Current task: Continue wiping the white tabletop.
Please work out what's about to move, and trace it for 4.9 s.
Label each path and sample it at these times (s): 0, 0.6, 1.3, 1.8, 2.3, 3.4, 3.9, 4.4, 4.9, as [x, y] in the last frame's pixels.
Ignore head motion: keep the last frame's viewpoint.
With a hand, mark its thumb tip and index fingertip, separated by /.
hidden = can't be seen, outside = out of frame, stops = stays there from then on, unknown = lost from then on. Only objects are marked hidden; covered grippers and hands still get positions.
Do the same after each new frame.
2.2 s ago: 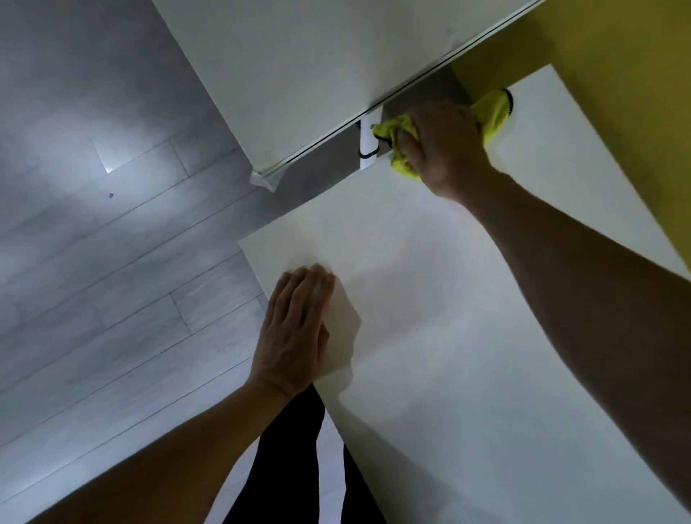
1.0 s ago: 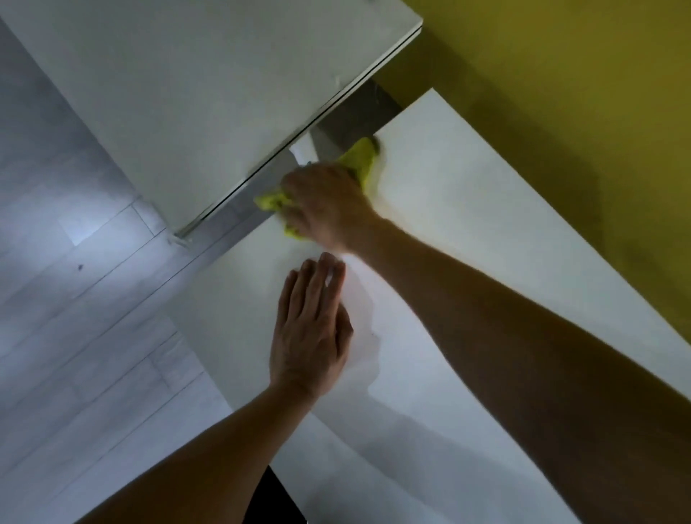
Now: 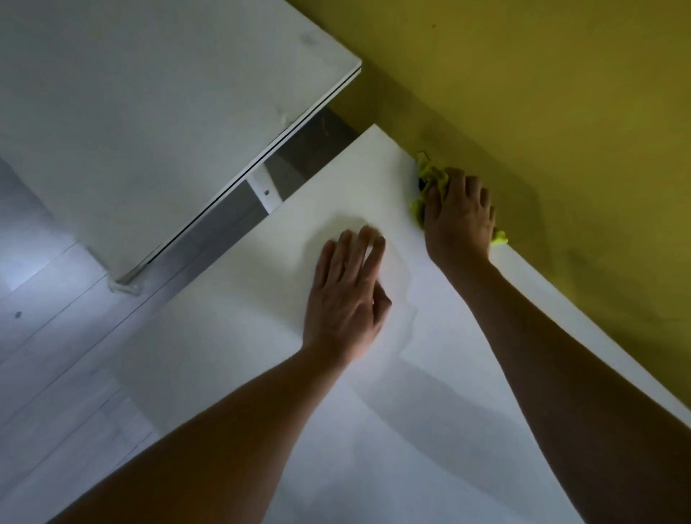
yellow cleaning cloth with black trim: [451, 203] [428, 182] [417, 168] [544, 285] [499, 250] [637, 372] [594, 334] outside [655, 387]
left hand: [377, 285]/[372, 238] [375, 281]/[372, 233] [379, 279]/[376, 231] [380, 280]/[375, 234] [381, 282]/[377, 235] [530, 476]/[560, 428] [533, 470]/[557, 424] [532, 468]/[568, 427] [533, 469]/[570, 428]
right hand: [435, 192]/[452, 182] [408, 167]/[425, 161] [397, 151]/[414, 149] [530, 265]/[543, 266] [481, 228]/[494, 224] [618, 350]/[626, 342] [568, 316]/[580, 305] outside [637, 369]/[640, 358]

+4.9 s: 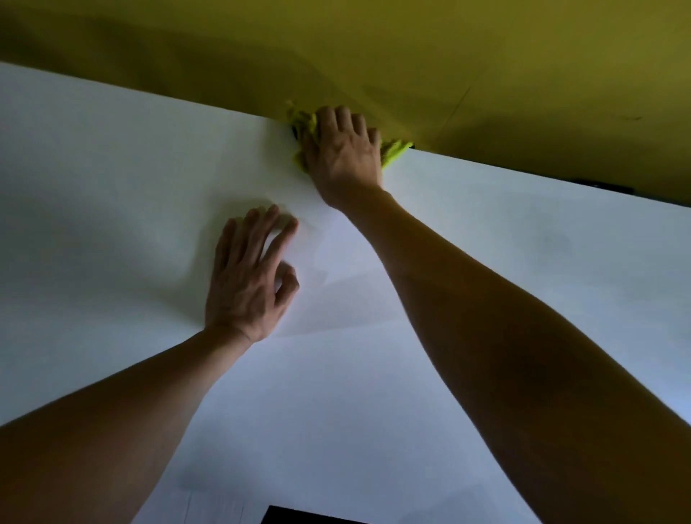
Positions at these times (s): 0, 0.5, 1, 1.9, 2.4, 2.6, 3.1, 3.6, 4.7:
yellow cleaning cloth with black trim: [342, 142] [498, 177] [384, 152] [477, 173] [654, 208] [556, 191] outside [613, 201] outside
left hand: [282, 265]/[288, 215] [284, 264]/[289, 216] [416, 310]/[414, 264] [435, 312]/[439, 262] [436, 310]/[441, 261] [436, 312]/[441, 263] [603, 354]/[608, 303] [603, 344]/[613, 297] [602, 344]/[614, 298]
right hand: [307, 135]/[325, 126] [466, 153]/[480, 161] [354, 140]/[366, 140] [451, 169]/[457, 157] [632, 193]/[636, 188] [521, 187]/[531, 175] outside/[682, 208] [583, 193]/[585, 187] outside

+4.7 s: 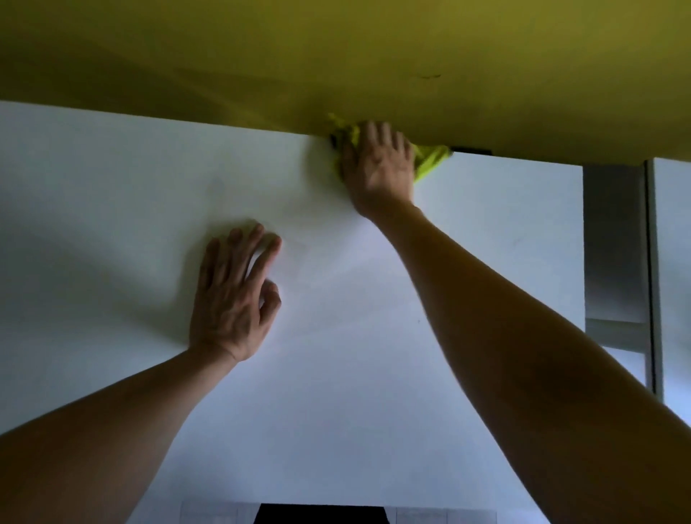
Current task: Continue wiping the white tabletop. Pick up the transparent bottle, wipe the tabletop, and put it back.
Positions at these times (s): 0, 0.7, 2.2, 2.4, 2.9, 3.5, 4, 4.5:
yellow cleaning cloth with black trim: [383, 152] [386, 152] [576, 299] [576, 348] [678, 417] outside outside outside
left hand: [264, 281]/[269, 235] [285, 284]/[274, 239] [474, 293]/[485, 249] [476, 296]/[483, 254] [527, 392]/[521, 347] [686, 496]/[678, 448] outside outside
right hand: [347, 147]/[362, 146] [350, 146]/[362, 149] [581, 308]/[585, 303] [582, 359]/[593, 349] [670, 427]/outside outside outside outside

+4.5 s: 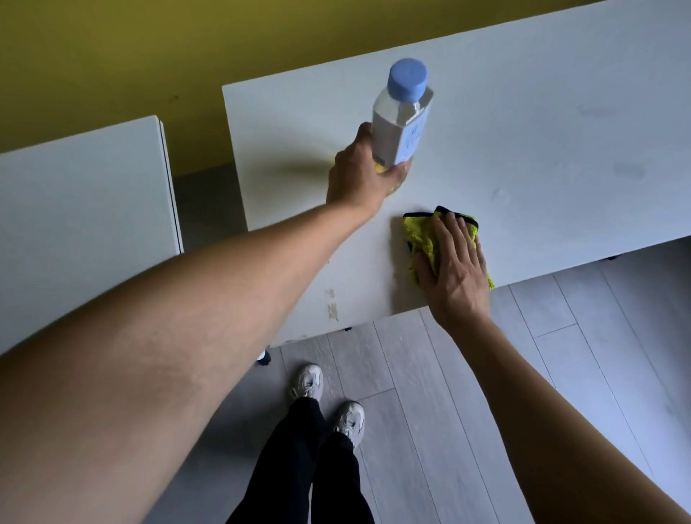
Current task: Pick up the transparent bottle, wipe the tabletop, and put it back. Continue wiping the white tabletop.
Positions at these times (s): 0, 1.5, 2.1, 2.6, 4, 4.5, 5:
yellow cleaning cloth with black trim: [443, 244] [290, 272] [455, 204] [455, 204] [371, 162] [269, 203] [422, 156]
transparent bottle with blue cap: [397, 127] [409, 124] [409, 124] [404, 116] [325, 238] [366, 247] [366, 247]
left hand: [403, 162]/[374, 144] [249, 370]/[267, 355] [303, 266]/[309, 246] [413, 144]/[386, 131] [334, 269]/[313, 246] [297, 285]/[289, 256] [293, 242]/[290, 225]
right hand: [423, 252]/[443, 218] [275, 292]/[279, 251] [436, 205]/[463, 181] [435, 208]/[460, 183] [362, 175]/[360, 145] [271, 219]/[247, 199] [418, 168]/[411, 140]

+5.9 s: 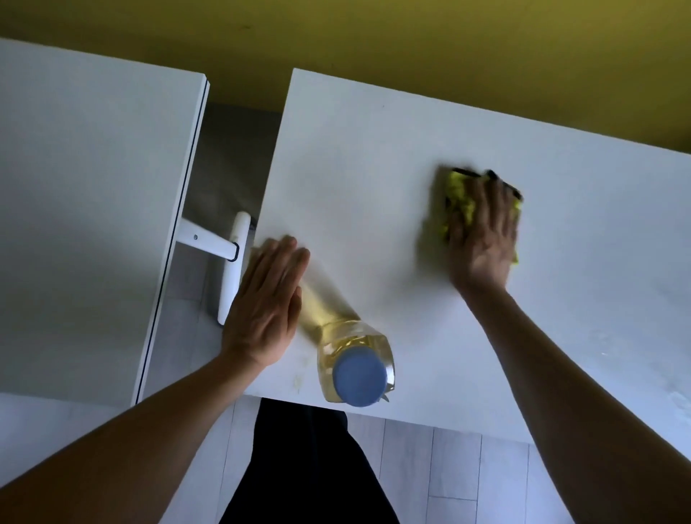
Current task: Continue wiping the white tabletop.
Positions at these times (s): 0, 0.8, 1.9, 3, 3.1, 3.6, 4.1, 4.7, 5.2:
yellow cleaning cloth with black trim: [483, 212] [512, 177] [348, 92] [408, 122] [494, 145] [574, 191] [543, 151] [535, 147] outside
left hand: [293, 281]/[299, 246] [314, 215]/[321, 184] [314, 218]/[321, 181] [314, 214]/[325, 183] [314, 216]/[324, 185] [434, 220]/[436, 190] [460, 273]/[448, 232] [449, 298]/[443, 255] [448, 298]/[442, 254]
right hand: [458, 214]/[479, 182] [492, 174]/[522, 152] [330, 98]/[343, 67] [392, 134]/[407, 101] [475, 149]/[494, 121] [555, 186]/[580, 165] [526, 157]/[541, 124] [517, 153]/[533, 121] [686, 210]/outside

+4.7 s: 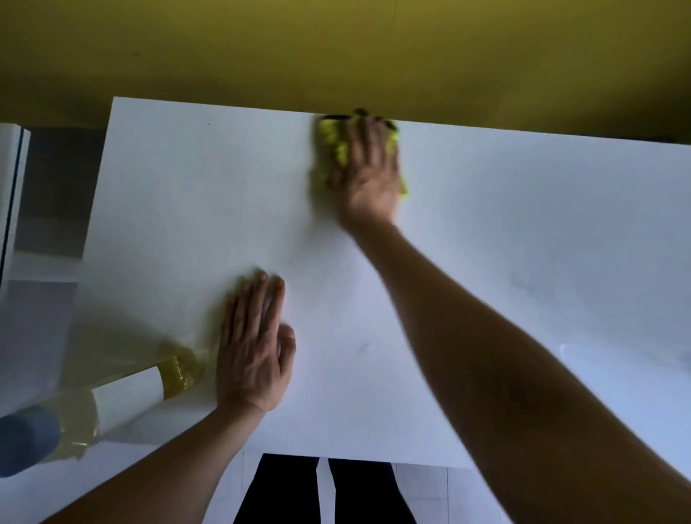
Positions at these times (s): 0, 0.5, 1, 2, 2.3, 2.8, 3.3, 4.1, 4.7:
yellow cleaning cloth with black trim: [362, 153] [544, 205] [358, 236] [499, 346] [367, 372] [466, 424] [360, 415] [449, 407] [547, 365]
left hand: [282, 325]/[272, 281] [281, 325]/[270, 280] [277, 325]/[269, 282] [270, 328]/[267, 284] [264, 328]/[271, 291] [297, 368]/[296, 323] [307, 376]/[317, 336] [392, 369]/[392, 324] [396, 365]/[398, 321]
right hand: [339, 163]/[358, 126] [526, 201]/[556, 177] [338, 250]/[359, 212] [476, 353]/[507, 320] [342, 384]/[372, 343] [437, 429]/[469, 394] [340, 431]/[361, 392] [421, 423]/[440, 382] [517, 371]/[553, 336]

